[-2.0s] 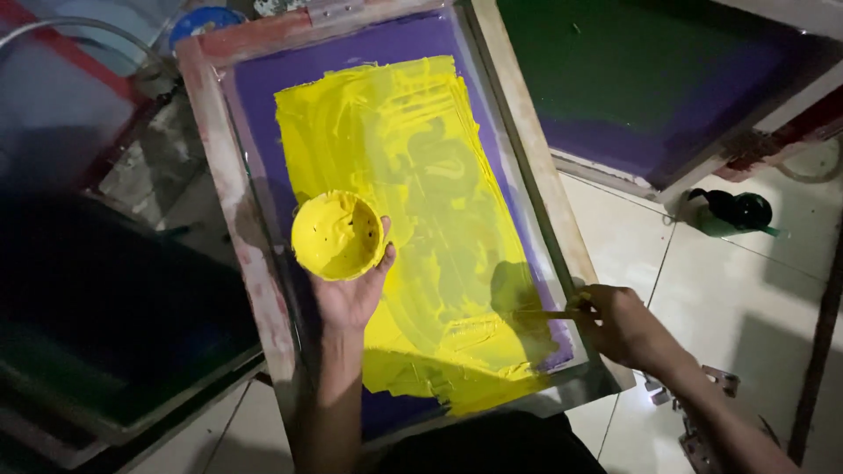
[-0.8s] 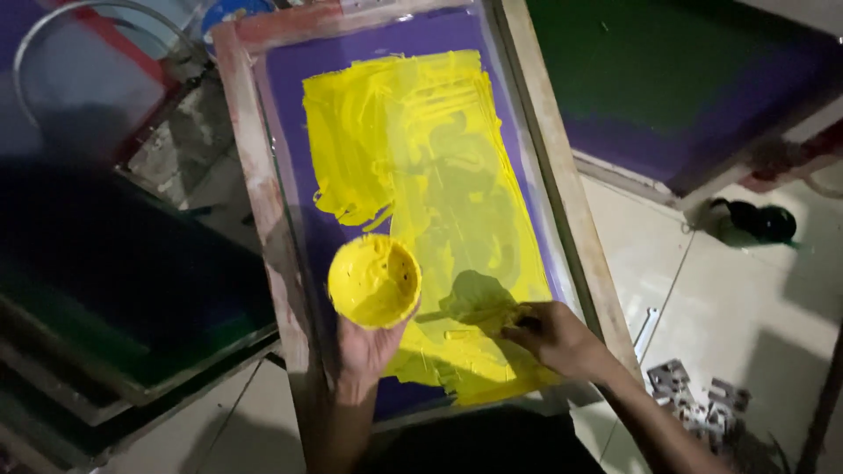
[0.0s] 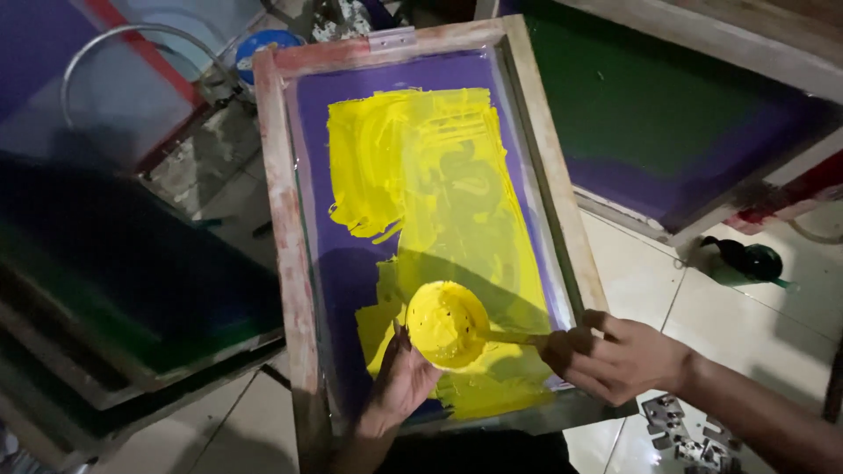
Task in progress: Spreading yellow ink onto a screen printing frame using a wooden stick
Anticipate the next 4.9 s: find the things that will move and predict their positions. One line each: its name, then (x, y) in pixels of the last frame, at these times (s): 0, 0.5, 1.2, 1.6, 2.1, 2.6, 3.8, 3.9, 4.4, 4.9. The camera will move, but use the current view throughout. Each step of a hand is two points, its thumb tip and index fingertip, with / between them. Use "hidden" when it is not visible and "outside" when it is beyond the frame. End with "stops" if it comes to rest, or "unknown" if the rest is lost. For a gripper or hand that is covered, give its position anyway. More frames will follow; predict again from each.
cup of yellow ink: (447, 325) (432, 316) (374, 318) (378, 320) (376, 326) (388, 322) (447, 279) (450, 286) (446, 300) (452, 302)
ink-covered wooden stick: (516, 338) (531, 312) (583, 372) (583, 380) (547, 384) (517, 392) (502, 270) (488, 286) (515, 309) (497, 289)
left hand: (403, 330)/(434, 301) (389, 321)/(421, 292) (369, 322)/(399, 306) (371, 323)/(399, 308) (369, 329)/(394, 313) (370, 327)/(392, 310) (402, 292)/(443, 261) (403, 295)/(448, 263) (399, 303)/(437, 279) (402, 297)/(447, 276)
right hand: (567, 368)/(542, 351) (585, 316)/(569, 320) (605, 365)/(600, 368) (601, 374)/(596, 371) (564, 393)/(562, 390) (530, 390)/(542, 401) (541, 287)/(536, 281) (542, 295)/(525, 293) (582, 338)/(558, 330) (532, 298)/(532, 295)

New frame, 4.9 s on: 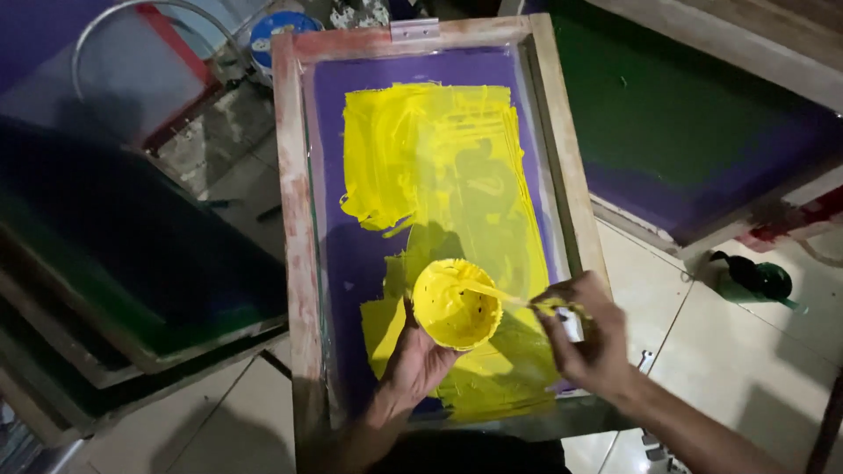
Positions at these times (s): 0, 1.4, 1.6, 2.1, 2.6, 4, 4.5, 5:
cup of yellow ink: (457, 305) (434, 304) (440, 297) (420, 296) (447, 314) (449, 295) (454, 302) (446, 303)
ink-covered wooden stick: (507, 298) (523, 310) (524, 279) (508, 288) (483, 279) (484, 302) (508, 308) (525, 295)
left hand: (407, 298)/(454, 278) (387, 300)/(429, 277) (384, 300)/(427, 278) (374, 294)/(419, 274) (400, 290)/(430, 271) (400, 295)/(453, 272) (405, 284)/(458, 276) (405, 280)/(461, 276)
right hand: (543, 310)/(543, 307) (553, 311)/(556, 321) (552, 301)/(553, 307) (536, 293)/(534, 293) (513, 286)/(502, 284) (524, 314)/(501, 309) (565, 328)/(538, 315) (588, 278)/(572, 300)

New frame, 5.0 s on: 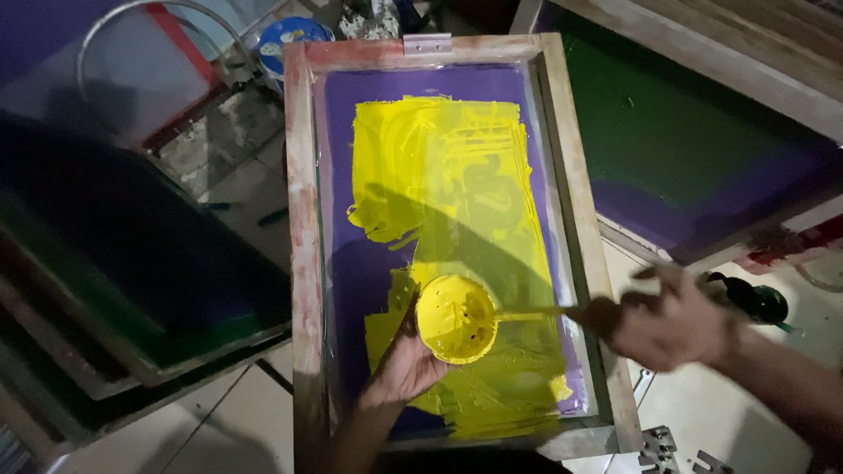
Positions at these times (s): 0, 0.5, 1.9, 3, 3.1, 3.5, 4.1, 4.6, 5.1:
cup of yellow ink: (456, 319) (467, 323) (396, 323) (423, 327) (425, 330) (461, 349) (465, 359) (472, 299) (471, 256)
ink-covered wooden stick: (537, 313) (512, 310) (589, 365) (525, 373) (529, 367) (520, 359) (550, 392) (536, 313) (567, 315)
left hand: (416, 294)/(471, 291) (419, 301)/(469, 294) (374, 317)/(417, 305) (388, 321)/(429, 304) (389, 323)/(430, 305) (410, 331)/(451, 314) (414, 337)/(454, 325) (433, 284)/(470, 270) (436, 250)/(470, 236)
right hand: (602, 299)/(585, 320) (554, 316)/(546, 318) (616, 370)/(609, 372) (546, 376)/(547, 390) (552, 369)/(552, 381) (565, 385)/(543, 366) (622, 431)/(597, 421) (562, 327)/(561, 336) (594, 332)/(591, 339)

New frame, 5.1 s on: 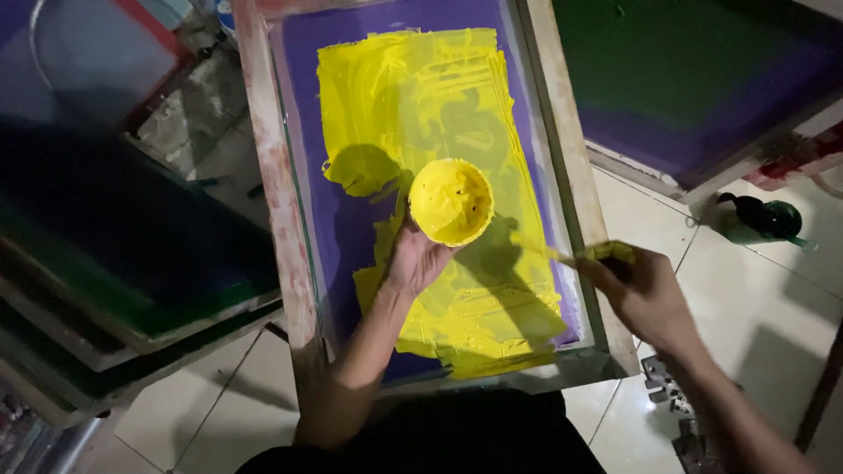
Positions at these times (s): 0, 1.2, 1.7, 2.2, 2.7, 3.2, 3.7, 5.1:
cup of yellow ink: (450, 203) (431, 204) (445, 218) (457, 224) (447, 216) (454, 220) (421, 217) (426, 224)
ink-covered wooden stick: (548, 252) (491, 299) (494, 237) (531, 255) (496, 247) (484, 253) (582, 283) (485, 234)
left hand: (413, 200)/(448, 182) (398, 209)/(425, 186) (402, 212)/(442, 195) (409, 215)/(456, 205) (409, 214)/(456, 203) (419, 217)/(464, 205) (396, 224)/(439, 216) (404, 224)/(445, 213)
right hand: (575, 266)/(574, 273) (515, 299)/(516, 311) (553, 250)/(528, 253) (595, 286)/(602, 289) (536, 267)/(529, 261) (519, 266)/(527, 274) (608, 287)/(612, 277) (525, 246)/(531, 248)

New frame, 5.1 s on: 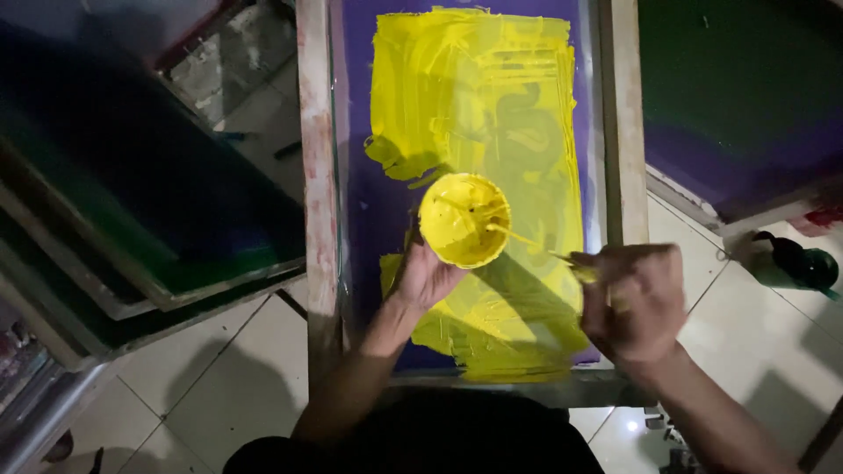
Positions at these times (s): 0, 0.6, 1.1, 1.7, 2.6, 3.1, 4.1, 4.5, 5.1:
cup of yellow ink: (465, 221) (477, 234) (477, 248) (493, 250) (455, 236) (461, 241) (385, 172) (378, 167) (384, 170)
ink-covered wooden stick: (536, 246) (538, 285) (523, 229) (536, 267) (504, 234) (530, 240) (461, 235) (446, 224) (445, 242)
left hand: (444, 218)/(486, 212) (441, 221)/(481, 215) (436, 233)/(476, 227) (453, 236)/(479, 232) (410, 220)/(466, 216) (410, 215)/(462, 207) (343, 169)/(389, 148) (337, 166)/(379, 141) (337, 161)/(384, 139)
right hand: (579, 267)/(584, 271) (616, 315)/(594, 314) (591, 247)/(557, 234) (570, 282)/(545, 270) (547, 248)/(545, 251) (597, 252)/(567, 256) (492, 241)/(487, 238) (472, 234)/(463, 229) (480, 257)/(478, 252)

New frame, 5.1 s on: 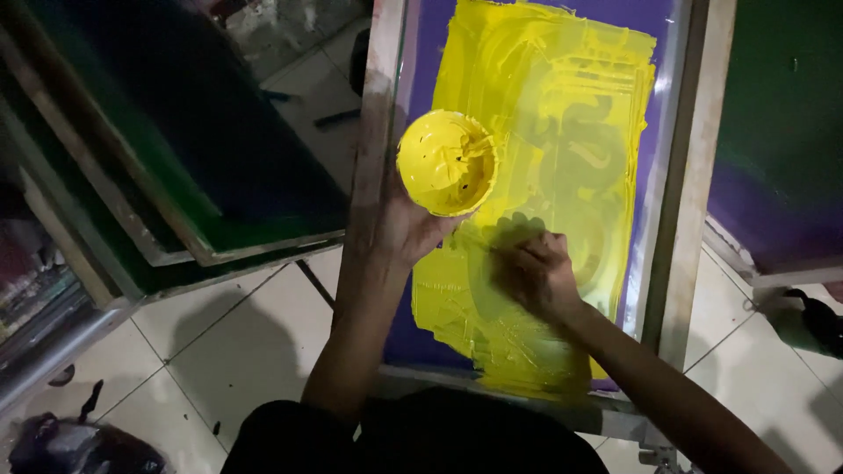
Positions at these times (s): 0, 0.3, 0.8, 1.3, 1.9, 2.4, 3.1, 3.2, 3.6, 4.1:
cup of yellow ink: (447, 163) (449, 165) (446, 166) (448, 168) (447, 169) (447, 170) (448, 180) (458, 190) (508, 223) (518, 226)
ink-covered wooden stick: (482, 244) (472, 259) (467, 272) (462, 292) (466, 310) (481, 322) (546, 348) (557, 348) (574, 258) (580, 252)
left hand: (401, 145)/(453, 131) (403, 141)/(457, 132) (406, 150)/(451, 137) (408, 163)/(450, 141) (405, 160)/(450, 140) (403, 162)/(449, 143) (408, 173)/(458, 151) (418, 195)/(469, 161) (465, 240)/(513, 199) (468, 207)/(518, 199)
right hand: (515, 265)/(514, 260) (497, 284)/(493, 275) (497, 287)/(503, 294) (488, 306)/(502, 316) (498, 321)/(499, 315) (517, 317)/(501, 317) (579, 321)/(564, 323) (589, 330)/(592, 338) (622, 276)/(611, 291) (609, 274)/(604, 272)

